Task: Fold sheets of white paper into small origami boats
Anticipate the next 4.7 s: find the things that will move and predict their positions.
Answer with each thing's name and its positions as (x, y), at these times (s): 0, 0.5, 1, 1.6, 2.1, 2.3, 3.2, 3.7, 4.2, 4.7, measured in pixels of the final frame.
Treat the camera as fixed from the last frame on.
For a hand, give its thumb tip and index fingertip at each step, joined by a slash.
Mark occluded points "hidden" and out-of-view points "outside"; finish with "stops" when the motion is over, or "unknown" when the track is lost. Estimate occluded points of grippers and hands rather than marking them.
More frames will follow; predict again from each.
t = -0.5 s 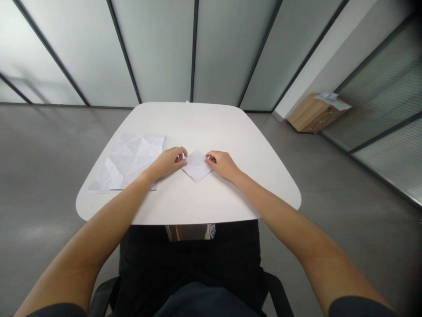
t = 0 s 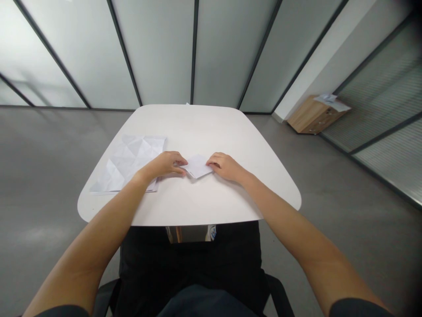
white origami paper boat: (197, 166) (198, 163) (197, 160) (197, 161) (199, 158) (198, 155) (197, 148) stops
left hand: (187, 173)/(187, 166) (187, 166)/(186, 165) (186, 162)/(189, 155) (189, 167)/(191, 164) (189, 162)/(194, 158) (192, 158)/(195, 152) (198, 155)/(196, 146) (195, 156)/(194, 144) (188, 154)/(191, 141) (187, 146)/(193, 144)
right hand: (212, 165)/(206, 167) (209, 169)/(205, 169) (211, 165)/(207, 158) (207, 167)/(203, 165) (206, 157)/(202, 157) (203, 151)/(200, 153) (197, 150)/(196, 147) (197, 152)/(197, 143) (201, 149)/(197, 144) (207, 148)/(202, 145)

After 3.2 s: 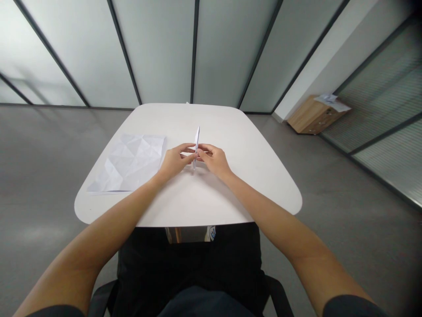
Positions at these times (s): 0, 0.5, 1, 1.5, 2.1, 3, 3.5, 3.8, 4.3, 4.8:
left hand: (198, 155)/(196, 146) (195, 156)/(194, 144) (188, 153)/(190, 140) (187, 145)/(193, 144) (194, 154)/(193, 145) (190, 150)/(191, 150) (191, 151)/(190, 145) (192, 151)/(193, 149) (189, 159)/(193, 144) (190, 153)/(191, 152)
right hand: (197, 150)/(196, 147) (196, 152)/(197, 143) (201, 149)/(197, 144) (207, 147)/(202, 145) (201, 153)/(202, 148) (204, 153)/(203, 147) (205, 152)/(206, 145) (204, 152)/(203, 149) (208, 157)/(203, 145) (204, 152)/(202, 151)

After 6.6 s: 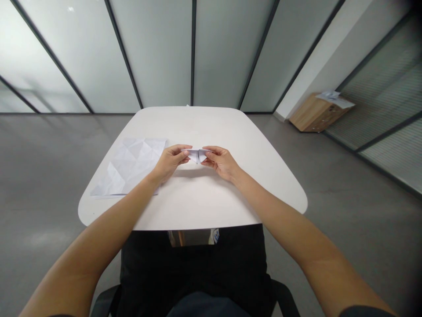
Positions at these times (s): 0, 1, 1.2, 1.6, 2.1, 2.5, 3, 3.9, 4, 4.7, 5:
left hand: (190, 152)/(190, 148) (196, 159)/(192, 147) (195, 159)/(188, 146) (192, 154)/(191, 151) (192, 155)/(192, 157) (193, 159)/(191, 151) (196, 163)/(197, 156) (192, 155)/(194, 150) (192, 154)/(194, 149) (196, 160)/(192, 148) (196, 161)/(190, 148)

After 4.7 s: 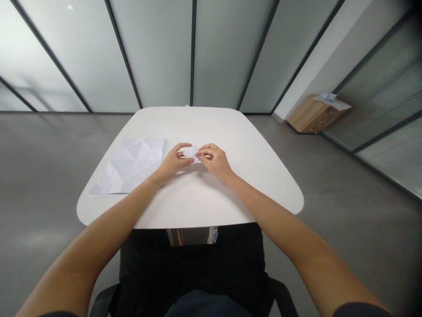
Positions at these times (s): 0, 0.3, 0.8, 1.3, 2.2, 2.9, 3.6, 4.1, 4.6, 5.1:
white origami paper boat: (192, 153) (193, 153) (193, 155) (193, 157) (193, 157) (193, 150) (192, 159) stops
left hand: (195, 160)/(191, 147) (195, 161)/(189, 148) (196, 162)/(191, 152) (192, 154)/(192, 153) (191, 151)/(190, 152) (181, 145)/(180, 145) (189, 157)/(188, 154) (188, 164)/(187, 162) (190, 165)/(188, 162) (194, 168)/(191, 161)
right hand: (198, 156)/(196, 154) (197, 156)/(199, 147) (196, 154)/(199, 154) (197, 157)/(194, 151) (198, 157)/(198, 152) (202, 151)/(205, 147) (200, 158)/(203, 155) stops

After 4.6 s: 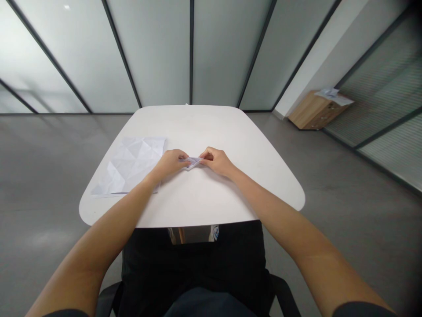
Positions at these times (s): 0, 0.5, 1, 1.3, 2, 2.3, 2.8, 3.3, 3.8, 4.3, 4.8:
white origami paper boat: (193, 162) (192, 160) (194, 159) (194, 159) (192, 159) (192, 159) (198, 154) (248, 137) stops
left hand: (190, 164)/(189, 161) (194, 166)/(191, 160) (194, 160)/(190, 154) (195, 160)/(191, 154) (183, 161)/(183, 156) (183, 161)/(183, 155) (176, 157)/(178, 153) (174, 155)/(176, 153) (174, 154)/(176, 152) (141, 152)/(136, 144) (135, 155)/(124, 143)
right hand: (198, 162)/(202, 159) (202, 158)/(201, 156) (197, 164)/(196, 153) (196, 162)/(195, 157) (204, 159)/(203, 157) (204, 160)/(203, 159) (214, 153)/(212, 152) (257, 142)/(254, 140) (252, 136)/(254, 134) (210, 158)/(206, 155) (211, 157)/(207, 155)

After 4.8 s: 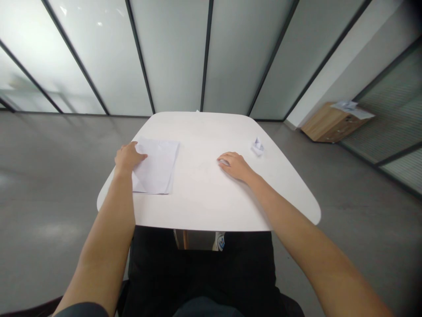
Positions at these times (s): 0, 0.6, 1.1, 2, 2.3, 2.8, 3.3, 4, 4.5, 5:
creased white paper sheet: (149, 166) (178, 167) (197, 160) (206, 159) (207, 159) (209, 157) (207, 168) (204, 166) stops
left hand: (148, 157)/(139, 144) (163, 145)/(160, 135) (176, 144)/(172, 137) (187, 156)/(185, 151) (187, 154)/(185, 153) (185, 155)/(186, 152) (183, 155)/(188, 152) (185, 161)/(187, 145) (188, 168)/(184, 143) (188, 168)/(187, 148)
right hand: (221, 164)/(217, 161) (219, 162)/(216, 162) (221, 155)/(222, 153) (227, 155)/(226, 153) (227, 158)/(226, 153) (230, 158)/(229, 154) (234, 159)/(228, 154) (225, 162)/(224, 149) (224, 160)/(224, 144) (217, 168)/(208, 167)

